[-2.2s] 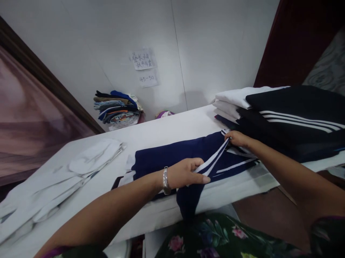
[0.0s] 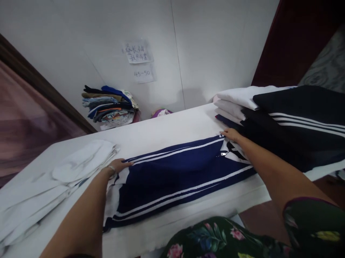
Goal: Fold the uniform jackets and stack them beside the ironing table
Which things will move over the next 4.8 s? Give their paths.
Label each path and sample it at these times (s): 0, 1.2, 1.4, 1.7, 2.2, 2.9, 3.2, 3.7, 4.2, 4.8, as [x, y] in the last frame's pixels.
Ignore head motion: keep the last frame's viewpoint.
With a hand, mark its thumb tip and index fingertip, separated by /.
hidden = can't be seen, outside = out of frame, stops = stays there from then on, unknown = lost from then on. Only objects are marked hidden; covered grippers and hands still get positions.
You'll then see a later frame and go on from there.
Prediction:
navy jacket with white stripes: [175, 177] [182, 173] [181, 173] [182, 172] [181, 174] [178, 174] [177, 172] [182, 173] stops
right hand: [220, 132]/[223, 136] [225, 137]/[226, 139] [225, 137]/[225, 137] [218, 136]/[214, 131] [229, 147]/[233, 136] [215, 155]/[212, 145] [196, 161]/[195, 150] [205, 158]/[201, 152] [200, 168]/[193, 155] [198, 171]/[194, 169]

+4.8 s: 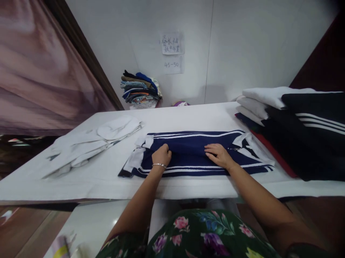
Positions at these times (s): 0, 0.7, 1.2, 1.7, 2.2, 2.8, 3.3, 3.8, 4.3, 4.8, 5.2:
left hand: [169, 151]/[168, 151] [150, 142]/[146, 144] [145, 144]/[144, 143] [165, 139]/[161, 134] [166, 140]/[162, 135] [167, 140]/[162, 135] [166, 140]/[162, 135] [167, 140]/[162, 135] [164, 137]/[159, 133] [150, 139]/[141, 138] [151, 139]/[145, 138]
right hand: [208, 154]/[204, 151] [205, 159]/[200, 153] [204, 158]/[200, 151] [202, 156]/[199, 149] [219, 136]/[224, 130] [228, 135]/[235, 131] [216, 146]/[219, 138] [210, 154]/[211, 146] [190, 157]/[190, 147] [191, 159]/[190, 149] unknown

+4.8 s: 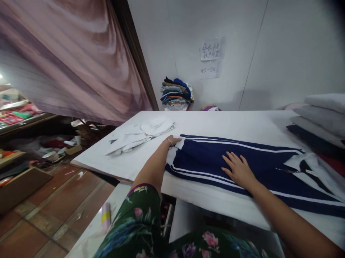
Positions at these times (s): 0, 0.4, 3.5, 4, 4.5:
navy jacket with white stripes: [218, 161] [218, 162] [268, 166] [270, 168] [278, 167]
left hand: [182, 139]/[173, 136] [183, 139]/[177, 137] [290, 170]/[277, 154] [296, 176]/[285, 158] unknown

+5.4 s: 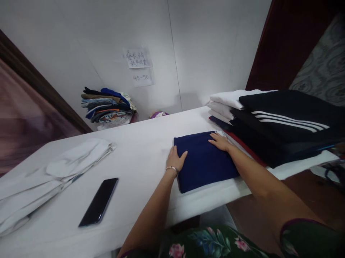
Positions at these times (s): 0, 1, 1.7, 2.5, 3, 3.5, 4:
navy jacket with white stripes: [205, 159] [171, 169] stops
left hand: [187, 152]/[179, 147] [152, 165]/[146, 161] [150, 162]/[146, 160] [150, 162]/[146, 160] [147, 161]/[145, 161] [151, 162]/[146, 160] [152, 163]/[147, 159]
right hand: [208, 140]/[209, 135] [176, 155]/[178, 147] [186, 140]/[187, 138] [198, 159]/[201, 151] [200, 159]/[200, 153] [189, 158]/[188, 149] [172, 160]/[176, 150]

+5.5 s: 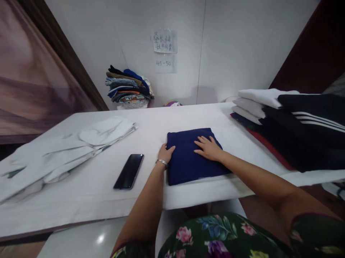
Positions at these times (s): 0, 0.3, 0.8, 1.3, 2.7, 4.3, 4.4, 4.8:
navy jacket with white stripes: [195, 154] [196, 153] [198, 152] [200, 153] [198, 152] [199, 153] [199, 151] [205, 127]
left hand: [175, 146]/[169, 143] [174, 146]/[169, 143] [173, 144]/[168, 146] [182, 185]/[173, 163] [183, 156]/[177, 146] [170, 156]/[175, 147] [171, 154]/[175, 144] [169, 120]/[170, 122]
right hand: [194, 149]/[194, 140] [216, 151]/[215, 142] [228, 156]/[225, 148] [228, 175]/[225, 158] [211, 152]/[208, 141] [232, 158]/[225, 148] [234, 153]/[226, 145] [248, 110]/[240, 110]

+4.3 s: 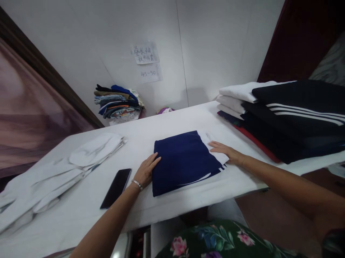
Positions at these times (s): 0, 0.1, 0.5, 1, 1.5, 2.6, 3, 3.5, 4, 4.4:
navy jacket with white stripes: [184, 160] [183, 159] [181, 135] [191, 157] [188, 158] [189, 157] [188, 155] [187, 159] stops
left hand: [156, 167]/[161, 158] [157, 165]/[160, 155] [144, 135]/[149, 135] [161, 147]/[158, 150] [175, 150]/[167, 145] [175, 150]/[168, 145] [173, 150]/[166, 146] [162, 168]/[160, 159] [162, 186]/[161, 173] [156, 189]/[158, 174]
right hand: [217, 161]/[209, 151] [217, 156]/[209, 148] [219, 112]/[214, 113] [211, 134]/[210, 133] [188, 150]/[187, 143] [209, 151]/[208, 153] [193, 157]/[191, 147] [209, 177]/[201, 161] [220, 172]/[210, 161] [222, 173]/[210, 165]

